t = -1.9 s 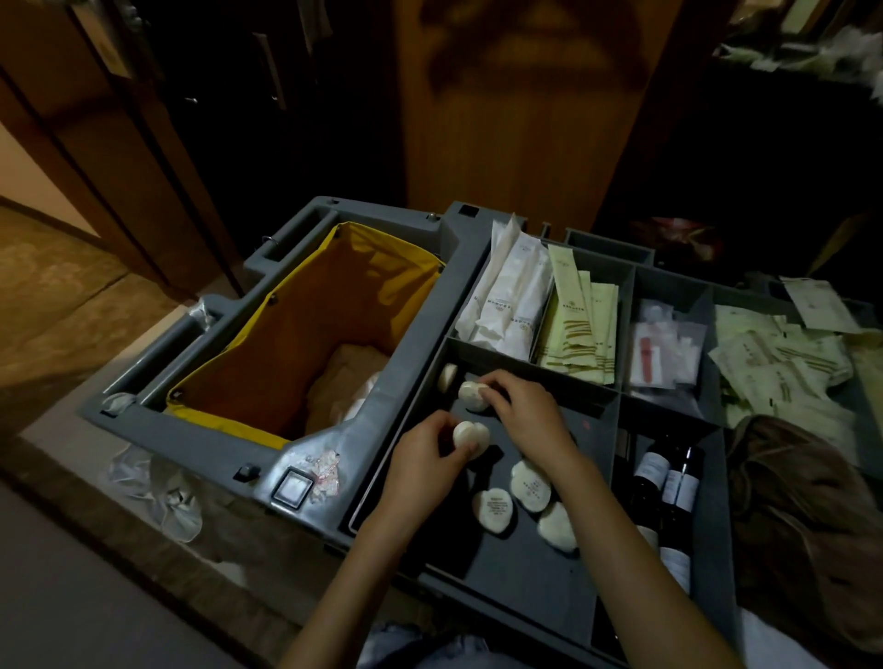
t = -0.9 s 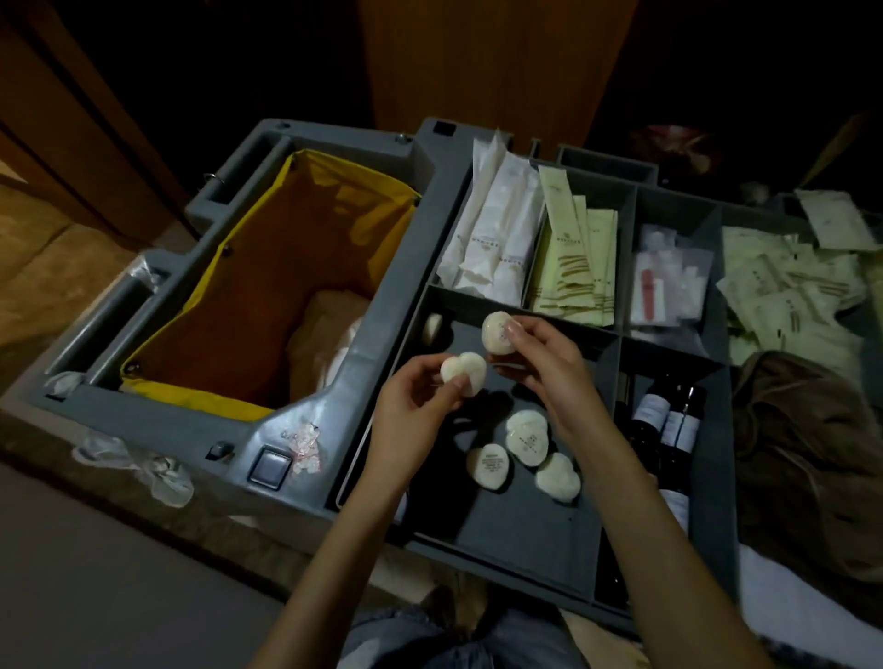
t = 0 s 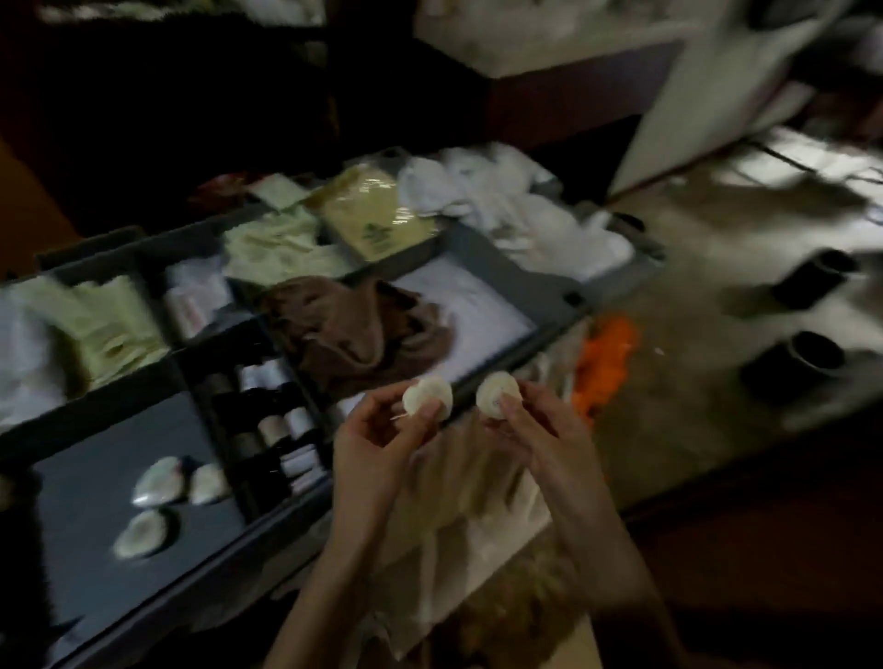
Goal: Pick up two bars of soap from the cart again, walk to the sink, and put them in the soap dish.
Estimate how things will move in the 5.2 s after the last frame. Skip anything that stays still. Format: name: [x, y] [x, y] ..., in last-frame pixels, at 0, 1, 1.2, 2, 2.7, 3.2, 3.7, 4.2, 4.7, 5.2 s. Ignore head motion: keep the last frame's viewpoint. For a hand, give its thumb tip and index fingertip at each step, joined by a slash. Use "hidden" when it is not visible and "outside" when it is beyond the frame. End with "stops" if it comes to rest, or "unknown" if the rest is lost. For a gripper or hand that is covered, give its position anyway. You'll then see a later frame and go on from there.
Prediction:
small white soap bar: [428, 399] outside outside hidden hidden hidden hidden hidden hidden hidden
small white soap bar: [498, 396] outside outside hidden hidden hidden hidden hidden hidden hidden
left hand: [434, 409]/[428, 390] outside outside unknown
right hand: [499, 398]/[493, 385] outside outside unknown

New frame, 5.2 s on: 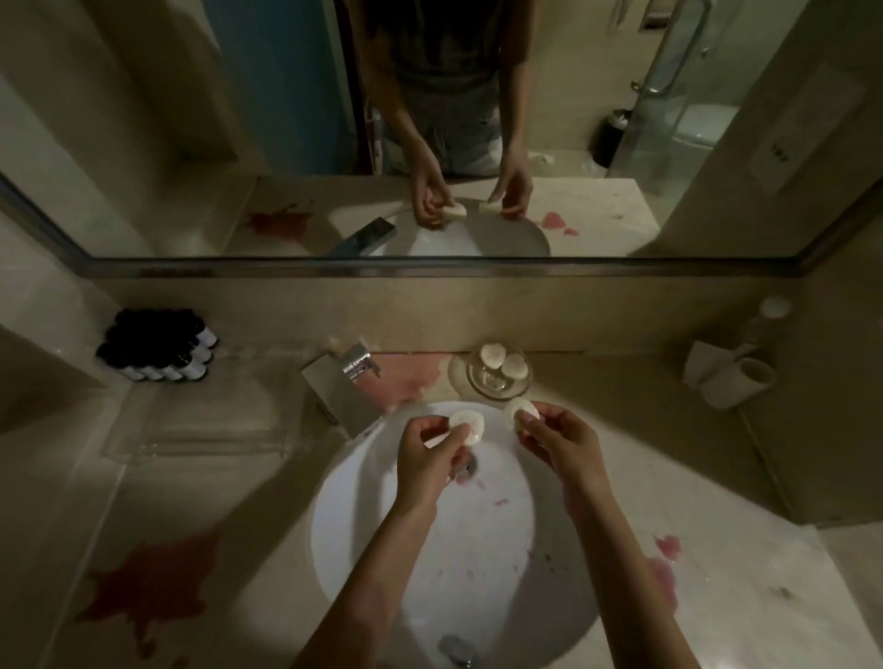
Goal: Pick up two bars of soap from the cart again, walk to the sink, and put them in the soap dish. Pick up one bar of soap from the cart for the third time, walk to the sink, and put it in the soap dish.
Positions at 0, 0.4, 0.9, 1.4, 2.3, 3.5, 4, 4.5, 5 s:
small white soap bar: [466, 426] [483, 368] [477, 372] [481, 371] [482, 369] [481, 381] [481, 381] hidden hidden
small white soap bar: [520, 415] [511, 382] [500, 385] [502, 385] [501, 383] [504, 395] [504, 395] hidden hidden
left hand: [465, 430]/[450, 423] [485, 368]/[470, 362] [481, 371]/[466, 367] [483, 370]/[467, 366] [481, 370]/[470, 363] [425, 539]/[426, 526] outside unknown
right hand: [519, 415]/[521, 410] [510, 381]/[514, 383] [502, 378]/[510, 374] [505, 380]/[517, 382] [502, 382]/[510, 385] [488, 507]/[493, 504] outside outside unknown

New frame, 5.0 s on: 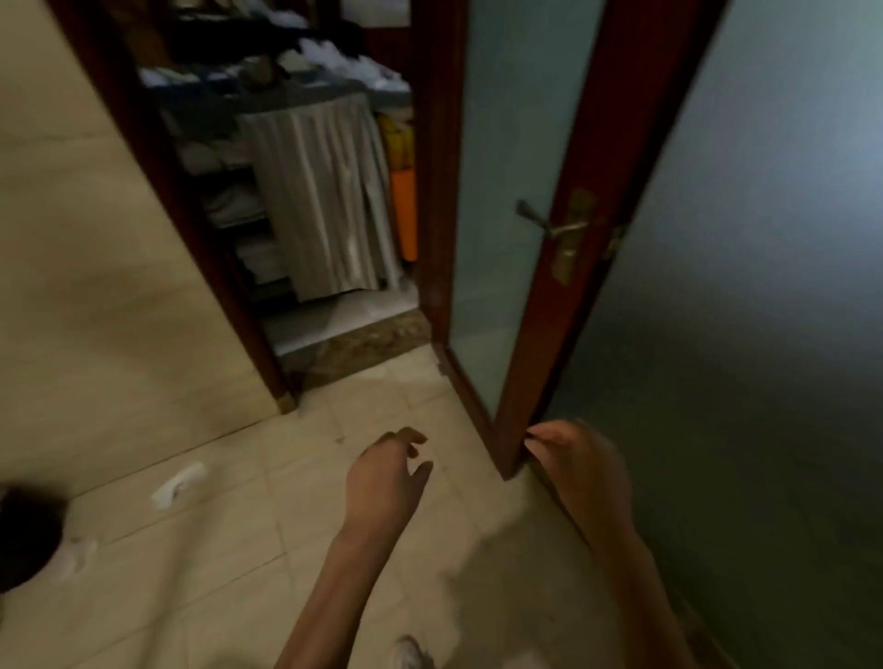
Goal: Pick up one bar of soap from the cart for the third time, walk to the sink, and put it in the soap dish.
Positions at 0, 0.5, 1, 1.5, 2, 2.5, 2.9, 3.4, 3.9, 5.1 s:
white heart-shaped soap bar: hidden hidden hidden [199, 104] [199, 104] [199, 104] [199, 104] [199, 103] [193, 94] [191, 74]
left hand: [432, 458]/[428, 434] [305, 370]/[301, 359] [306, 243]/[304, 242] [301, 197]/[299, 196] [260, 132]/[256, 137] [226, 125]/[224, 123] [194, 94]/[189, 89] [196, 93]/[191, 93] [201, 98]/[191, 96] [189, 70]/[189, 70]
right hand: [528, 443]/[528, 437] [379, 360]/[384, 357] [344, 228]/[347, 228] [332, 194]/[334, 196] [275, 127]/[275, 128] [234, 114]/[231, 114] [196, 85]/[195, 85] [195, 98]/[187, 96] [187, 90]/[190, 89] [191, 70]/[191, 67]

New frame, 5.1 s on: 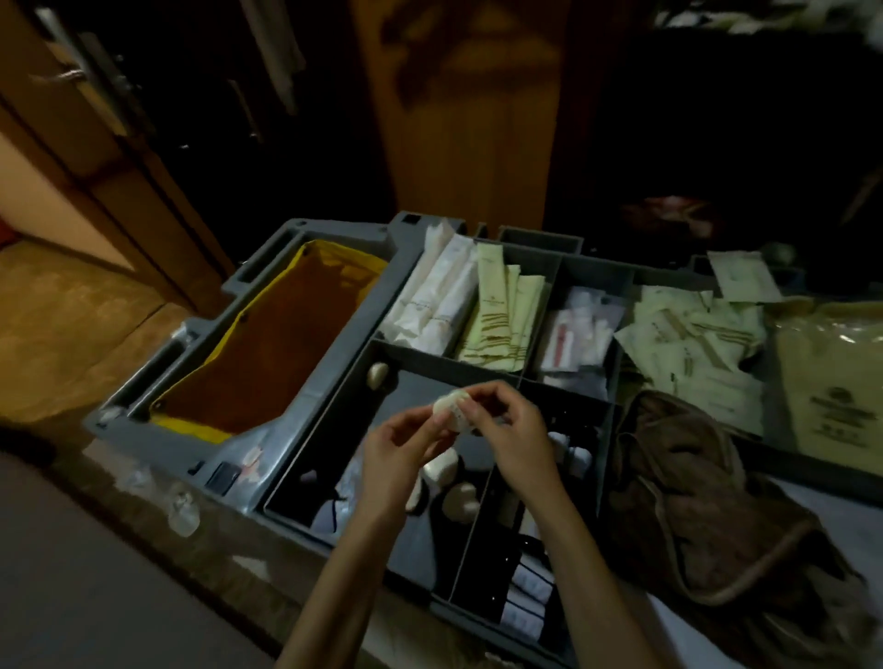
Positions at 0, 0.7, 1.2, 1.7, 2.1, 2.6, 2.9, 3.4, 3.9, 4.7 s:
white heart-shaped soap bar: [453, 410] outside hidden hidden hidden hidden hidden hidden hidden hidden
left hand: [445, 414]/[450, 409] outside unknown

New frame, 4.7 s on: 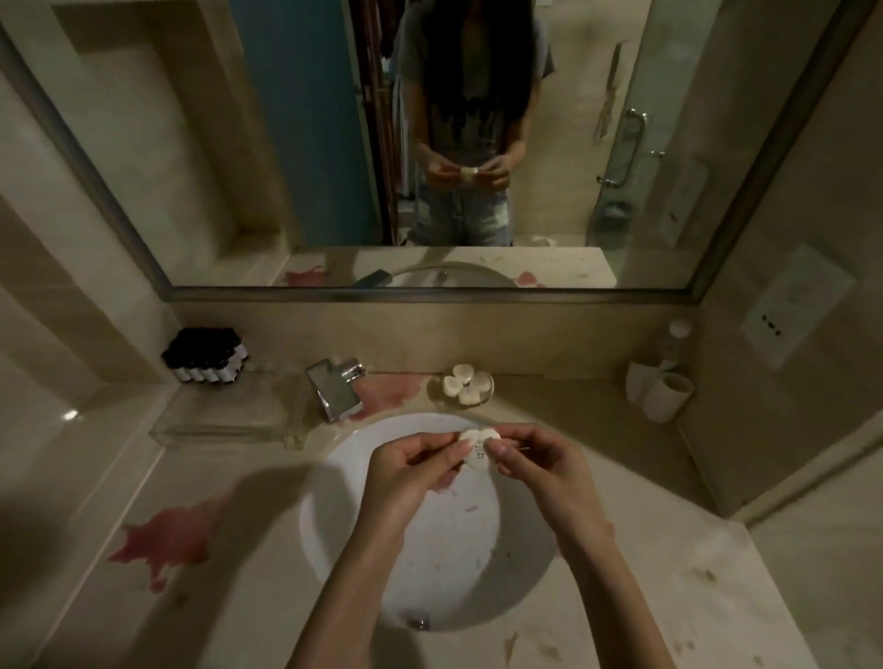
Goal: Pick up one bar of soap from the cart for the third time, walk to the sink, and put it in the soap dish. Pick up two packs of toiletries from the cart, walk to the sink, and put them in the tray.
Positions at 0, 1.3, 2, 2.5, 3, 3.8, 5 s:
white heart-shaped soap bar: [479, 447] [465, 377] [463, 372] [464, 378] [464, 378] [464, 378] hidden
left hand: [466, 444]/[464, 435] [462, 372]/[458, 371] [456, 373]/[453, 365] [432, 358]/[433, 345] [396, 429]/[399, 414] outside unknown
right hand: [491, 445]/[487, 431] [471, 373]/[474, 376] [475, 371]/[476, 372] [493, 354]/[490, 348] [483, 401]/[480, 394] outside unknown

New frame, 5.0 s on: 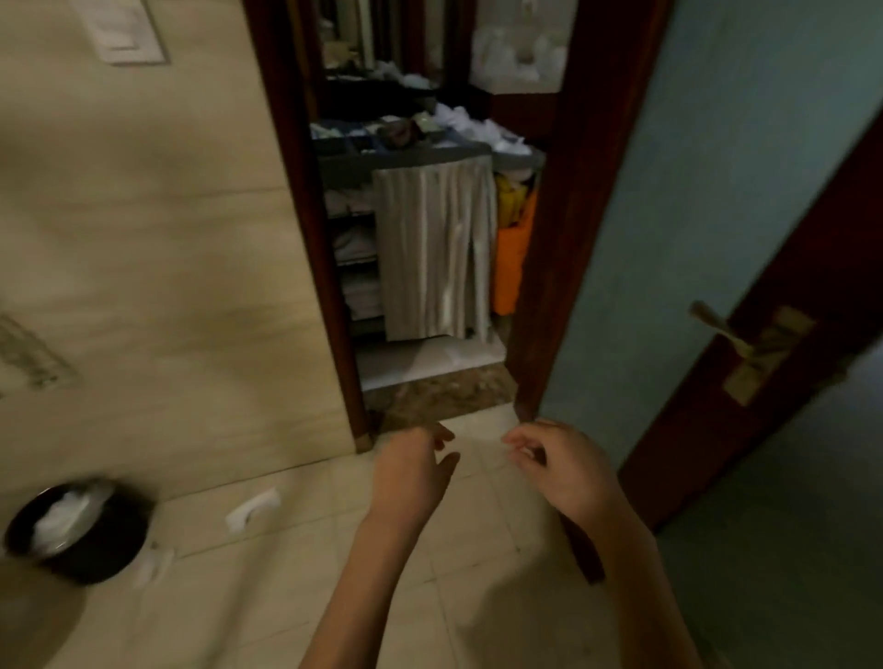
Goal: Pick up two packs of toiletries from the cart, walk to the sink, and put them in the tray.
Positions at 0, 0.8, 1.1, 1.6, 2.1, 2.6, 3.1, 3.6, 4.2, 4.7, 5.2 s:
left hand: [458, 447]/[453, 429] [465, 296]/[460, 296] [481, 260]/[481, 257] [452, 245]/[453, 245] [380, 185]/[379, 185] [352, 177]/[351, 176] [354, 139]/[351, 138] [357, 140]/[354, 139] [322, 134]/[321, 133] [297, 128]/[296, 123] [290, 130]/[290, 123]
right hand: [506, 448]/[500, 439] [480, 280]/[476, 278] [499, 251]/[495, 250] [468, 231]/[466, 238] [393, 177]/[390, 177] [357, 170]/[353, 171] [360, 138]/[356, 139] [364, 139]/[360, 141] [338, 133]/[336, 134] [308, 129]/[307, 125] [299, 133]/[300, 130]

